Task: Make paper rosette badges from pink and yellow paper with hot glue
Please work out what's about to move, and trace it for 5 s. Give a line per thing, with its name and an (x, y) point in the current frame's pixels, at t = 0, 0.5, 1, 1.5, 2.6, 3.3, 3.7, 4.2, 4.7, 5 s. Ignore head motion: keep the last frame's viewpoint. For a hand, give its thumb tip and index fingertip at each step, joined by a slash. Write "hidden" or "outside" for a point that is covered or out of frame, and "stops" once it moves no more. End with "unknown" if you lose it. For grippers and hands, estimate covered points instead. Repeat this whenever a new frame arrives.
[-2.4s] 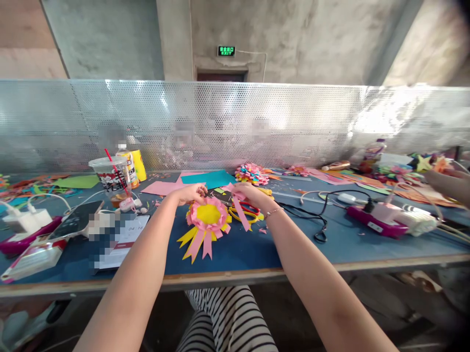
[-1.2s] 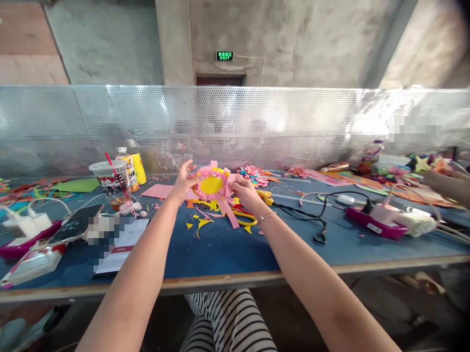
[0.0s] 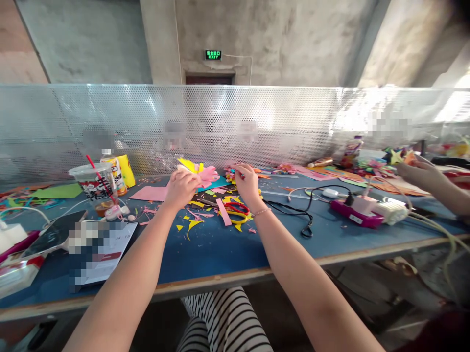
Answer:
pink and yellow paper rosette: (200, 176) (207, 175) (207, 183) (208, 192) (206, 192) (202, 195) (204, 194) (205, 194) (197, 177) (196, 195)
folded pink paper strip: (232, 166) (221, 175) (219, 184) (219, 185) (220, 182) (220, 182) (222, 180) (224, 182) hidden hidden
left hand: (196, 187)/(202, 185) (198, 186)/(205, 186) (199, 189)/(204, 184) (199, 184)/(199, 175) (200, 179)/(201, 175) (201, 178)/(201, 175) (205, 183)/(201, 170) (206, 184)/(203, 173) (191, 180)/(193, 180) (197, 202)/(196, 198)
right hand: (237, 172)/(228, 167) (226, 179)/(214, 176) (223, 187)/(212, 185) (221, 191)/(219, 187) (221, 191)/(218, 188) (216, 193)/(215, 188) (216, 190)/(214, 180) (217, 193)/(215, 183) (227, 181)/(226, 178) (219, 209)/(223, 208)

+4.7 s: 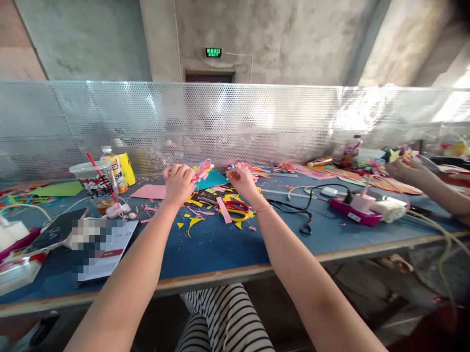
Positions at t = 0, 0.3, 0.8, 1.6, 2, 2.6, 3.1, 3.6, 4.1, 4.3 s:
pink and yellow paper rosette: (200, 174) (197, 192) (193, 197) stops
pink paper strip: (224, 210) (223, 209) (217, 190) (200, 185) (189, 179) (187, 180) (187, 180) (187, 181) (189, 182) (199, 184)
yellow hot glue gun: (258, 192) (258, 192) (258, 192) (249, 189) (249, 191) (229, 174) (226, 175) (226, 175) hidden hidden
left hand: (192, 178)/(193, 178) (197, 200)/(196, 196) (212, 190)/(209, 193) (199, 185)/(197, 186) (192, 179)/(190, 180) (188, 180)/(187, 180) (190, 180)/(189, 180) (191, 181)/(191, 180) (194, 180)/(192, 180) (203, 184)/(200, 184)
right hand: (227, 179)/(226, 177) (219, 207)/(224, 206) (215, 188)/(219, 189) (249, 195)/(253, 190) (253, 195)/(252, 194) (228, 184)/(235, 179) stops

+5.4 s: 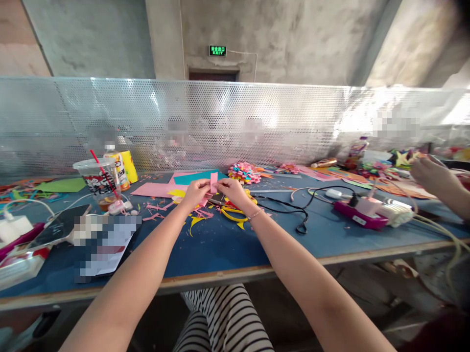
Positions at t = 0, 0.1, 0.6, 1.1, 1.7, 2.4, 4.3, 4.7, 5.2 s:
pink paper strip: (214, 183) (214, 183) (217, 184) (219, 187) (220, 184) (195, 178) (200, 182) (203, 184) (204, 184)
yellow hot glue gun: (248, 194) (248, 194) (248, 194) (248, 194) (248, 194) (248, 194) (238, 172) (231, 170) (231, 169)
left hand: (213, 186)/(215, 185) (213, 184)/(214, 186) (217, 184)/(217, 187) (218, 187)/(220, 191) (223, 186)/(219, 183) (198, 181)/(193, 183) (198, 185)/(197, 186) (201, 186)/(200, 188) (202, 187)/(201, 188)
right hand: (213, 184)/(217, 190) (213, 184)/(217, 191) (216, 183)/(222, 190) (216, 180)/(219, 182) (222, 176)/(226, 181) (231, 188)/(230, 188) (239, 179)/(243, 174) (236, 182)/(237, 169) (237, 181)/(237, 171)

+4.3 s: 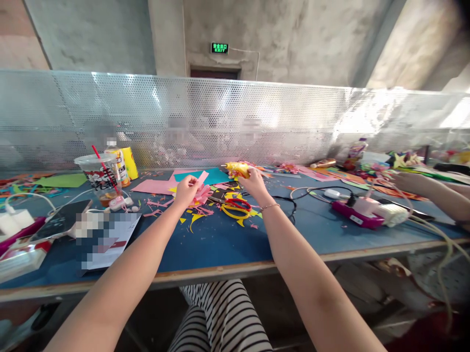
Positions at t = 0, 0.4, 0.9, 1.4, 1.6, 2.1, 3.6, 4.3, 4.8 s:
pink paper strip: (201, 180) (204, 181) (205, 182) (203, 179) (200, 177) (207, 175) (216, 180) (218, 175) (215, 173)
yellow hot glue gun: (239, 170) (232, 168) (232, 167) (231, 168) (237, 174) (255, 193) stops
left hand: (199, 183)/(197, 184) (202, 184)/(200, 185) (203, 184)/(202, 185) (201, 181)/(199, 183) (199, 179)/(196, 181) (208, 181)/(203, 183) (190, 193)/(183, 185) (195, 183)/(189, 177) (194, 188)/(192, 173)
right hand: (239, 178)/(243, 173) (236, 180)/(237, 168) (238, 179)/(237, 170) (237, 180)/(237, 170) (239, 185)/(241, 176) (211, 183)/(211, 180) (215, 185)/(219, 185) (217, 180)/(219, 185) (218, 181)/(212, 179)

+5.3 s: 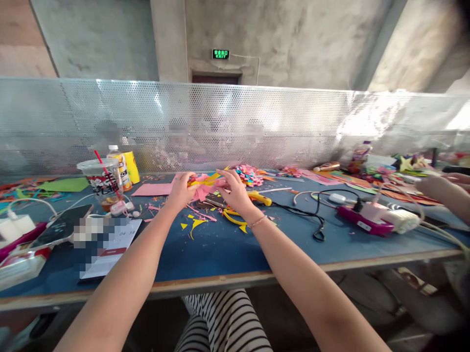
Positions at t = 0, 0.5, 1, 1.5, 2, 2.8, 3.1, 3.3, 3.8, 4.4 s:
pink and yellow paper rosette: (205, 184) (204, 176) (200, 172) (201, 173) (205, 176) (209, 189) (210, 188) (209, 185) (201, 177) (201, 172)
left hand: (196, 185)/(197, 176) (197, 185)/(201, 182) (200, 185)/(204, 183) (207, 187)/(205, 182) (203, 185)/(201, 181) (208, 187)/(202, 181) (209, 190)/(206, 185) (207, 191)/(207, 185) (204, 190)/(208, 188) (207, 189)/(210, 188)
right hand: (218, 186)/(213, 171) (216, 191)/(209, 194) (216, 191)/(208, 191) (215, 191)/(213, 189) (215, 186)/(216, 185) (213, 185)/(216, 185) (215, 185)/(218, 184) (218, 184)/(219, 182) (215, 189)/(217, 181) (215, 184)/(216, 179)

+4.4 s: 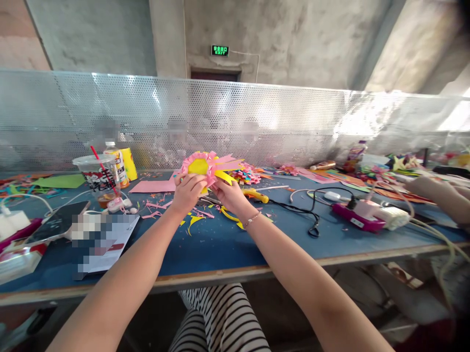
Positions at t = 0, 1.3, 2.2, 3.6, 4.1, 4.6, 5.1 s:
pink and yellow paper rosette: (199, 169) (199, 171) (198, 169) (208, 165) (190, 168) (200, 183) (207, 183)
left hand: (205, 186)/(208, 185) (205, 188)/(210, 187) (204, 187)/(209, 187) (204, 180)/(190, 164) (180, 173)/(173, 168) (187, 175)/(181, 165) (190, 173)/(186, 167)
right hand: (213, 180)/(214, 176) (220, 187)/(218, 174) (220, 184)/(218, 173) (218, 179)/(223, 176) (212, 187)/(210, 183) (219, 178)/(216, 175) (218, 185)/(221, 172)

